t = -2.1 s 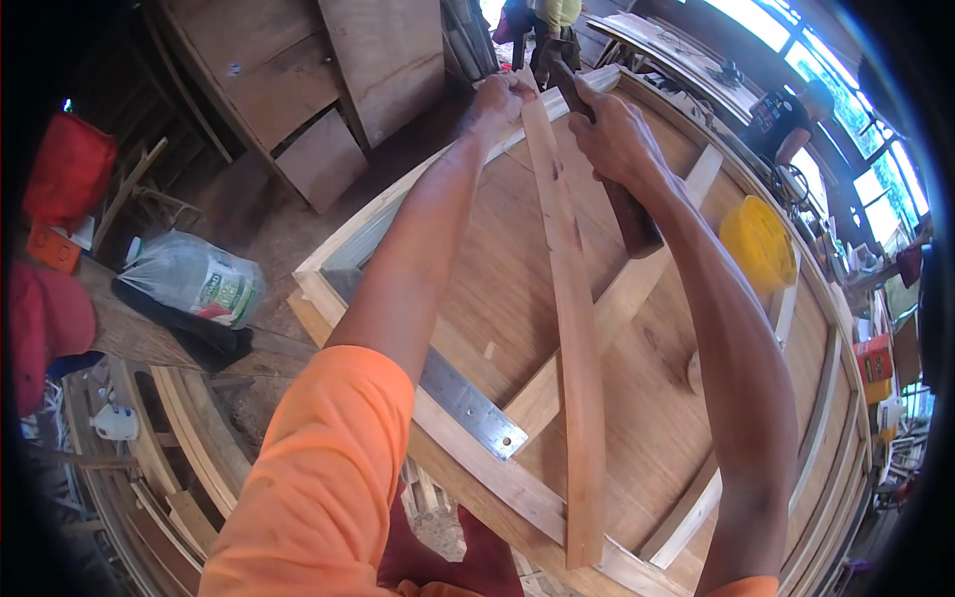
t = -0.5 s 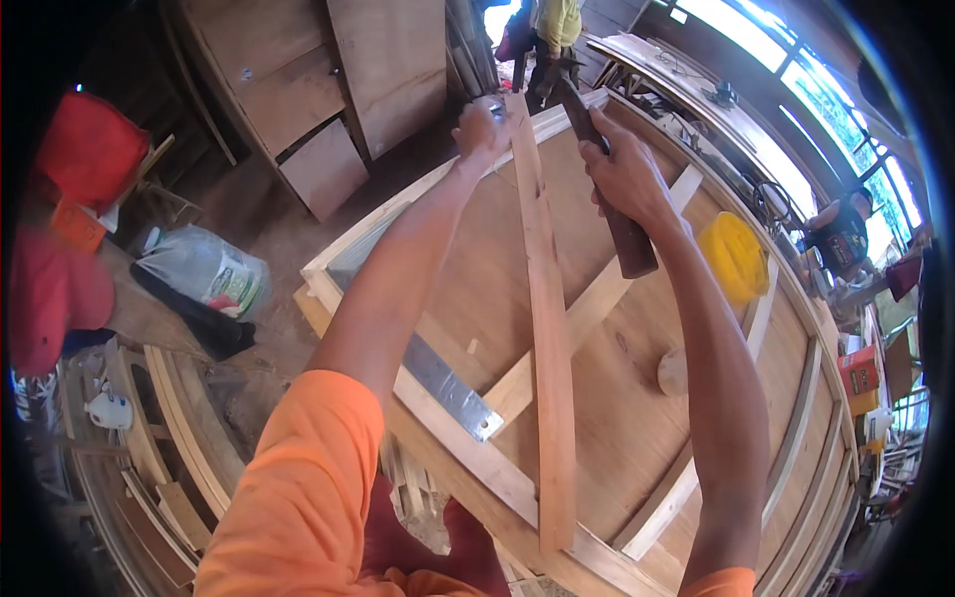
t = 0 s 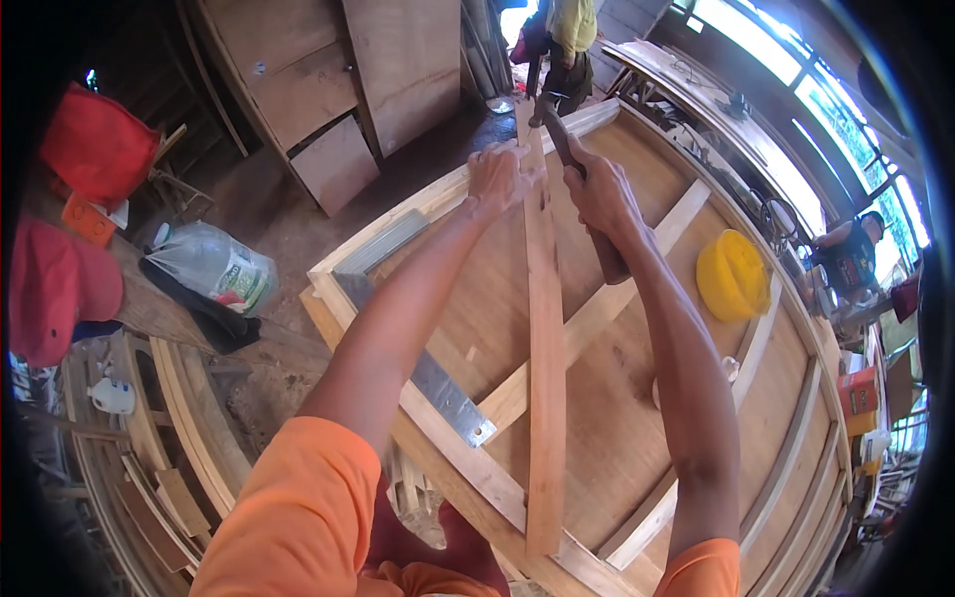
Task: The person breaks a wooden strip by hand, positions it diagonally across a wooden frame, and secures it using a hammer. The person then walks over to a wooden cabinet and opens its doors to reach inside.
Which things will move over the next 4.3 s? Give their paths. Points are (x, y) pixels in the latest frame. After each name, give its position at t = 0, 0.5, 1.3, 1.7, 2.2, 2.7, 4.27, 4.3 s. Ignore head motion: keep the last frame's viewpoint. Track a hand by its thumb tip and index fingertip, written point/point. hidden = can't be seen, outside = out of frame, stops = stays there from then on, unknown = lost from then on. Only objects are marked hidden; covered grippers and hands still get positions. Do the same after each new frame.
claw hammer with dark wooden handle: (579, 182) (595, 165) (597, 168) (577, 191) (599, 183) (599, 179) (605, 148) (602, 144)
left hand: (540, 166)/(524, 141) (539, 164)/(522, 146) (532, 161)/(523, 145) (532, 162)/(522, 148) (537, 164)/(527, 149) (534, 164)/(501, 127) (537, 188)/(501, 145) (535, 188)/(499, 145)
right hand: (572, 160)/(572, 128) (583, 156)/(585, 114) (584, 164)/(582, 130) (572, 167)/(568, 135) (579, 165)/(576, 144) (591, 159)/(592, 124) (599, 158)/(601, 154) (594, 150)/(596, 146)

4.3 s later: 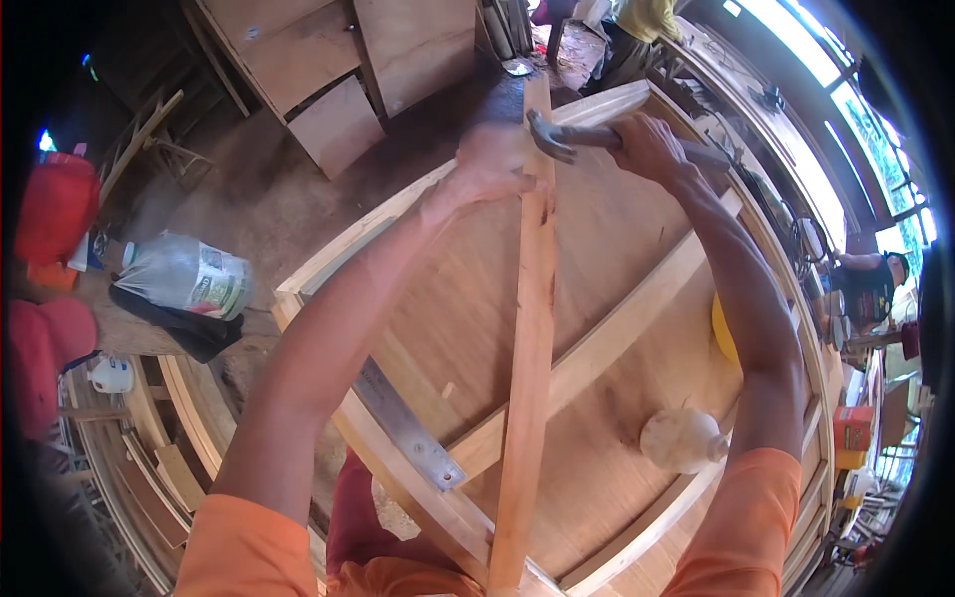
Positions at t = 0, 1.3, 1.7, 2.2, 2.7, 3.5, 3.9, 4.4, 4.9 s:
claw hammer with dark wooden handle: (624, 142) (611, 193) (649, 192) hidden (466, 551) (580, 236) (595, 207) (537, 194) (534, 198)
left hand: (539, 190)/(501, 133) (546, 186)/(504, 130) (555, 194)/(520, 146) (543, 179)/(526, 130) (538, 175)/(517, 124) (548, 181)/(513, 123) (542, 180)/(509, 122) (527, 170)/(505, 117) (501, 159)/(500, 147)
right hand: (613, 149)/(616, 144) (588, 158)/(605, 180) (604, 139)/(610, 160) unknown

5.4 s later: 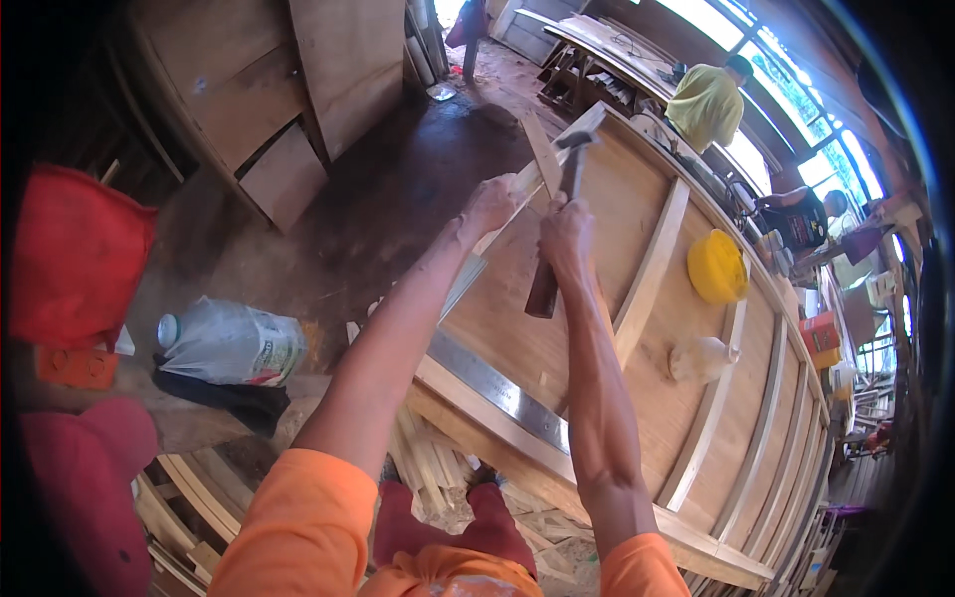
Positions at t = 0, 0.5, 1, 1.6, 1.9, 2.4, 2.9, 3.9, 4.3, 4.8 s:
claw hammer with dark wooden handle: (560, 216) (525, 207) (573, 187) (789, 431) (756, 553) (737, 565) (714, 483) (676, 448) (674, 437) (680, 433)
left hand: (525, 189)/(514, 183) (508, 186)/(501, 179) (517, 190)/(508, 185) (523, 186)/(512, 165) (510, 222)/(509, 210) (509, 214)/(507, 201) (620, 354)/(623, 344) (600, 353)/(600, 349) stops
right hand: (561, 190)/(561, 210) (538, 183)/(540, 205) (561, 173)/(568, 188) (789, 455)/(766, 441) (738, 581)/(730, 559) (727, 578)/(715, 565) (711, 502)/(700, 501) (675, 451)/(676, 456) (670, 438)/(674, 444) (678, 437)/(687, 435)

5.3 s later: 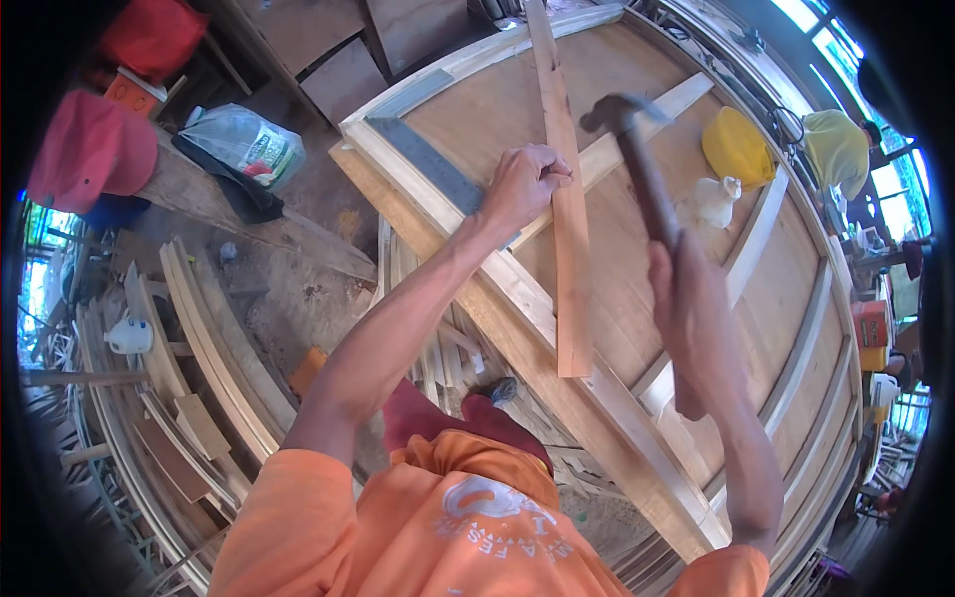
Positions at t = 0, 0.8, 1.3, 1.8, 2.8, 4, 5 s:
claw hammer with dark wooden handle: (664, 239) (723, 313) (711, 314) (671, 281) (645, 260) (681, 236) (705, 332)
steel try square: (421, 155) (421, 155) (432, 171) (408, 147) stops
left hand: (567, 172)/(567, 169) (507, 150)/(501, 137) (460, 180)/(445, 170) (566, 84)/(529, 96) (565, 92)/(544, 111) (560, 93)/(540, 105) (555, 88)/(538, 110)
right hand: (652, 252)/(669, 265) (719, 329)/(703, 348) (713, 330)/(697, 352) (673, 292)/(674, 301) (644, 274)/(657, 276) (637, 267)/(651, 273) (700, 366)/(692, 373)

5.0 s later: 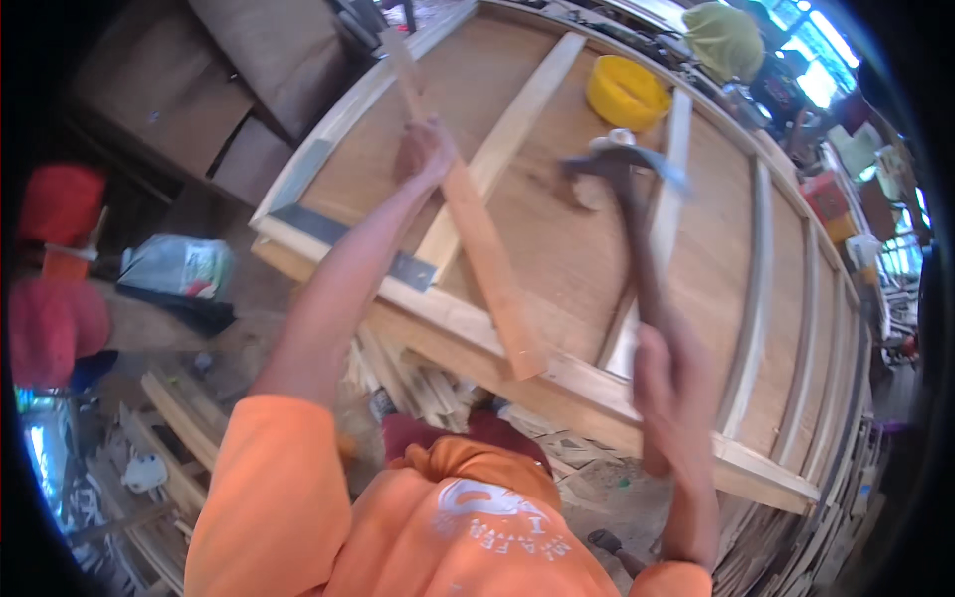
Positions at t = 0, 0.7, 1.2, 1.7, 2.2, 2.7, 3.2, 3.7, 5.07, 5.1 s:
claw hammer with dark wooden handle: (649, 291) (658, 366) (666, 384) (744, 434) (763, 419) (751, 278) (716, 267) hidden hidden hidden
steel try square: (318, 225) (318, 225) (359, 168) (688, 252) (680, 258) (707, 289) (707, 289) hidden hidden hidden
left hand: (441, 108)/(435, 133) (384, 161)/(377, 144) (365, 179)/(367, 156) (795, 178)/(777, 185) (700, 196)/(678, 191) (524, 441)/(516, 435) (409, 525)/(409, 522) (415, 530)/(419, 529) (197, 99)/(200, 100) (194, 92)/(197, 92)
right hand: (647, 329)/(645, 336) (667, 391)/(659, 390) (685, 428)/(675, 426) (752, 441)/(748, 421) (754, 446)/(749, 436) (746, 276)/(750, 259) (723, 235)/(729, 208) (316, 487)/(308, 456) (231, 286)/(237, 287) (240, 290)/(246, 291)

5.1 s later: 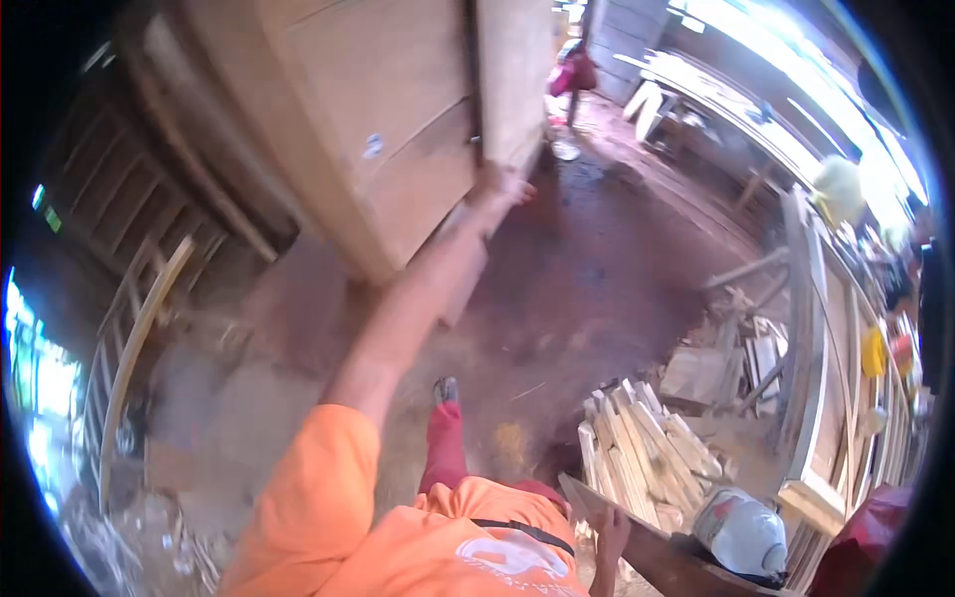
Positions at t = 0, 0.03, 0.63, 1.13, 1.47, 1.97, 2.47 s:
plywood cabinet door with round sticker: (336, 30) (336, 30) (336, 30) outside outside outside (264, 20)
left hand: (562, 191)/(565, 196) (537, 167)/(540, 170) outside outside outside outside unknown
right hand: (618, 516)/(614, 513) (610, 512)/(609, 510) (633, 357)/(631, 360) (687, 284)/(685, 291) (677, 275)/(676, 283) (675, 265)/(673, 270) (612, 160)/(615, 169)

